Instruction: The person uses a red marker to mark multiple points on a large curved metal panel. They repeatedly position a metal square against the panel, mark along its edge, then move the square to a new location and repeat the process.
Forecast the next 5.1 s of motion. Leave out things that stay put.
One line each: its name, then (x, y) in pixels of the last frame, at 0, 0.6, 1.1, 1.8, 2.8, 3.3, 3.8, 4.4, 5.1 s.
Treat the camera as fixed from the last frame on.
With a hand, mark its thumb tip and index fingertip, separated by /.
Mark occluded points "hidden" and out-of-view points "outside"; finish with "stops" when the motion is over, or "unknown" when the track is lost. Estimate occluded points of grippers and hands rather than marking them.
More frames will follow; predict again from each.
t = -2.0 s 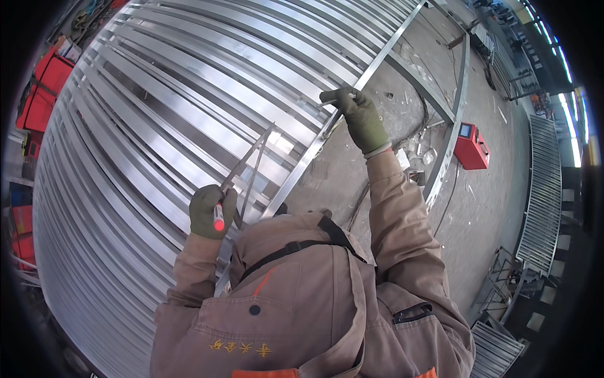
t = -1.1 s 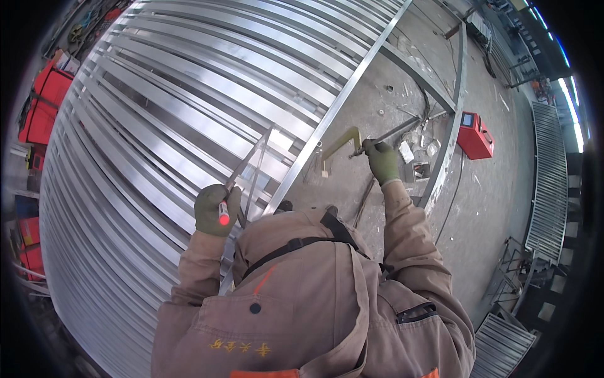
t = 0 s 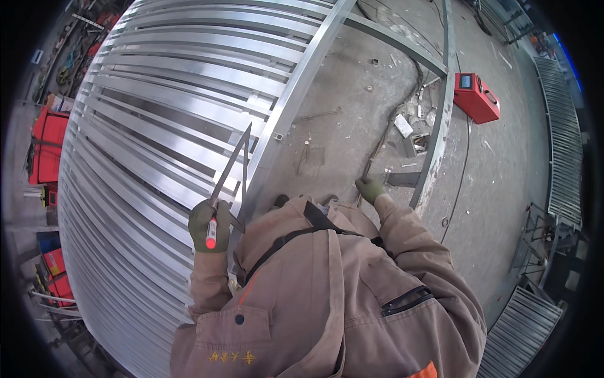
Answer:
metal triangle square: (235, 175) (292, 151) (324, 104) hidden (348, 10) (340, 7) stops
red and white marker: (211, 232) (259, 210) (292, 138) (369, 88) (421, 24) (415, 10) (400, 5) (400, 7) (382, 6)
left hand: (223, 205)/(218, 215) (269, 184)/(266, 183) (306, 120)/(298, 128) (355, 95)/(351, 92) (348, 2)/(338, 5) (343, 0)/(334, 3) outside/(338, 0) outside/(335, 0) outside
right hand: (355, 181)/(357, 181) (376, 200)/(375, 203) (386, 171)/(385, 171) (377, 81)/(374, 71) (423, 21)/(416, 22) (417, 8)/(412, 12) (401, 2)/(396, 6) (402, 5)/(396, 7) (383, 2)/(377, 7)

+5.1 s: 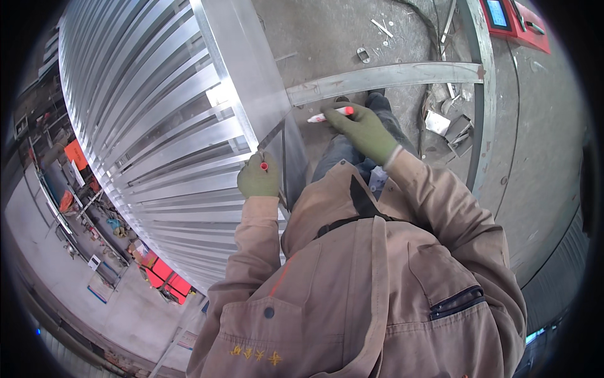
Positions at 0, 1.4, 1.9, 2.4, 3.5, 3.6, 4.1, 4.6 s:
metal triangle square: (275, 156) (277, 158) (277, 152) (277, 157) (280, 147) (281, 145) (282, 141) (280, 127)
red and white marker: (331, 114) (282, 118) (289, 95) (282, 123) (390, 120) (398, 126) (412, 172) (440, 145)
red marker cap: (264, 166) (267, 165) (267, 161) (267, 160) (273, 152) (273, 151) (275, 144) (273, 146)
left hand: (265, 154)/(263, 159) (267, 151)/(266, 159) (268, 148)/(264, 158) (267, 148)/(266, 157) (275, 144)/(271, 149) stops
right hand: (328, 114)/(325, 122) (278, 119)/(280, 127) (286, 90)/(285, 102) (276, 128)/(278, 119) (389, 119)/(383, 115) (400, 125)/(391, 119) (419, 188)/(408, 147) (447, 154)/(434, 123)

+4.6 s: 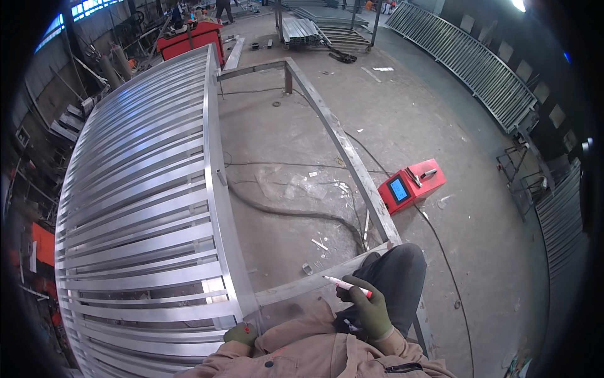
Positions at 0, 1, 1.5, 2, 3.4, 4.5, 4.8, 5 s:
metal triangle square: (255, 314) (254, 291) (287, 241) (258, 201) (217, 137) (215, 119) stops
red and white marker: (348, 286) (299, 246) (319, 169) (323, 146) (275, 96) (261, 68) (257, 69) (255, 73)
red marker cap: (247, 329) (253, 309) (294, 257) (275, 222) (212, 141) (206, 119) stops
left hand: (249, 326)/(245, 329) (254, 301)/(251, 309) (292, 248)/(291, 255) (266, 213)/(266, 216) (214, 134)/(211, 141) (209, 118)/(206, 123) (208, 114)/(205, 121) (208, 112)/(205, 118)
right hand: (351, 287)/(344, 279) (303, 249)/(294, 242) (321, 168)/(314, 170) (325, 144)/(317, 147) (274, 94)/(273, 98) (260, 67)/(258, 69) (256, 67)/(256, 70) (255, 71)/(255, 74)

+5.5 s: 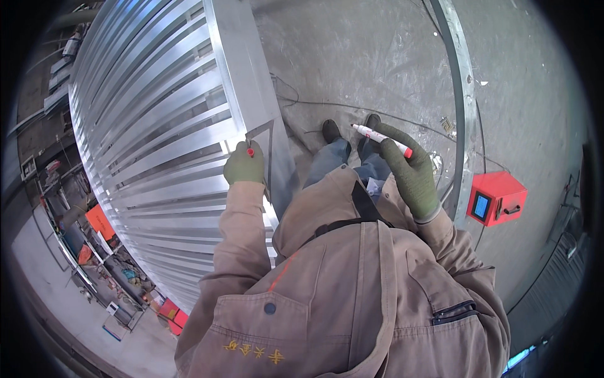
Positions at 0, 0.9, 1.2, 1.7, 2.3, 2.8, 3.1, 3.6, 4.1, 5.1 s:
metal triangle square: (262, 153) (264, 153) (265, 152) (266, 152) (267, 151) (266, 148) (267, 149) (267, 149) (266, 146) (295, 67)
red and white marker: (382, 140) (305, 114) (289, 120) (283, 119) (272, 117) (274, 111) (272, 113) (270, 116) (310, 99) (431, 77)
red marker cap: (251, 151) (254, 158) (256, 159) (258, 157) (259, 156) (258, 154) (257, 154) (258, 154) (259, 153) (282, 83)
left hand: (253, 142)/(249, 151) (255, 146)/(252, 155) (256, 148)/(253, 156) (258, 146)/(255, 155) (258, 147)/(255, 154) (257, 144)/(255, 154) (258, 144)/(255, 154) (259, 144)/(254, 154) (259, 144)/(257, 152) (288, 73)/(279, 81)
right hand: (384, 143)/(377, 129) (301, 117)/(304, 109) (284, 123)/(288, 121) (278, 120)/(280, 120) (268, 116)/(270, 121) (272, 112)/(274, 117) (268, 115)/(268, 116) (268, 115)/(268, 117) (307, 97)/(309, 100) (424, 69)/(425, 74)

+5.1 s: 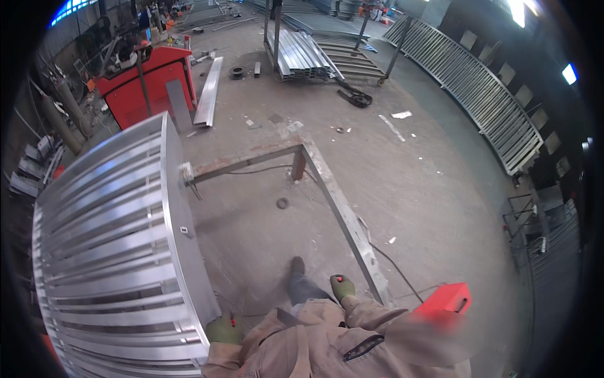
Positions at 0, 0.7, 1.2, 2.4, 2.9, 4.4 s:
metal triangle square: (240, 310) (230, 229) (194, 169) (188, 163) stops
red and white marker: (339, 279) (333, 224) (327, 182) (262, 78) (254, 82) (249, 86)
red marker cap: (233, 322) (223, 252) (188, 182) (184, 174) hidden hidden
left hand: (236, 315)/(231, 320) (226, 242)/(221, 249) (192, 177)/(189, 180) (184, 170)/(181, 177) stops
right hand: (332, 276)/(335, 277) (326, 221)/(328, 225) (319, 178)/(320, 185) (261, 79)/(263, 77) (253, 84)/(255, 80) (249, 87)/(251, 83)

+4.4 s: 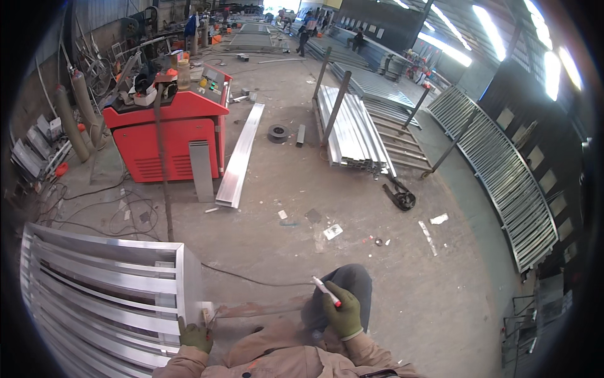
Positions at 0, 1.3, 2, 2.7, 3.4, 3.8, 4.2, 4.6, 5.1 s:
metal triangle square: (215, 318) (215, 317) (215, 321) (210, 324) (185, 244) (183, 246) (172, 244) (154, 247) (164, 258)
red and white marker: (327, 292) (324, 291) (323, 287) (298, 260) (256, 196) (245, 190) (251, 190) (256, 178) (255, 172)
red marker cap: hidden hidden hidden hidden (177, 250) (179, 253) (171, 256) (159, 261) (158, 270)
left hand: (210, 332)/(205, 334) (210, 332)/(205, 334) (209, 334)/(203, 324) (212, 330)/(207, 333) (178, 242)/(177, 248) (178, 246)/(176, 252) (169, 247)/(168, 254) (151, 250)/(157, 259) (152, 260)/(158, 266)
right hand: (325, 296)/(329, 285) (323, 296)/(326, 285) (324, 291)/(326, 279) (300, 263)/(299, 252) (257, 193)/(254, 194) (246, 187)/(243, 191) (251, 188)/(249, 191) (256, 176)/(253, 179) (256, 169)/(253, 171)

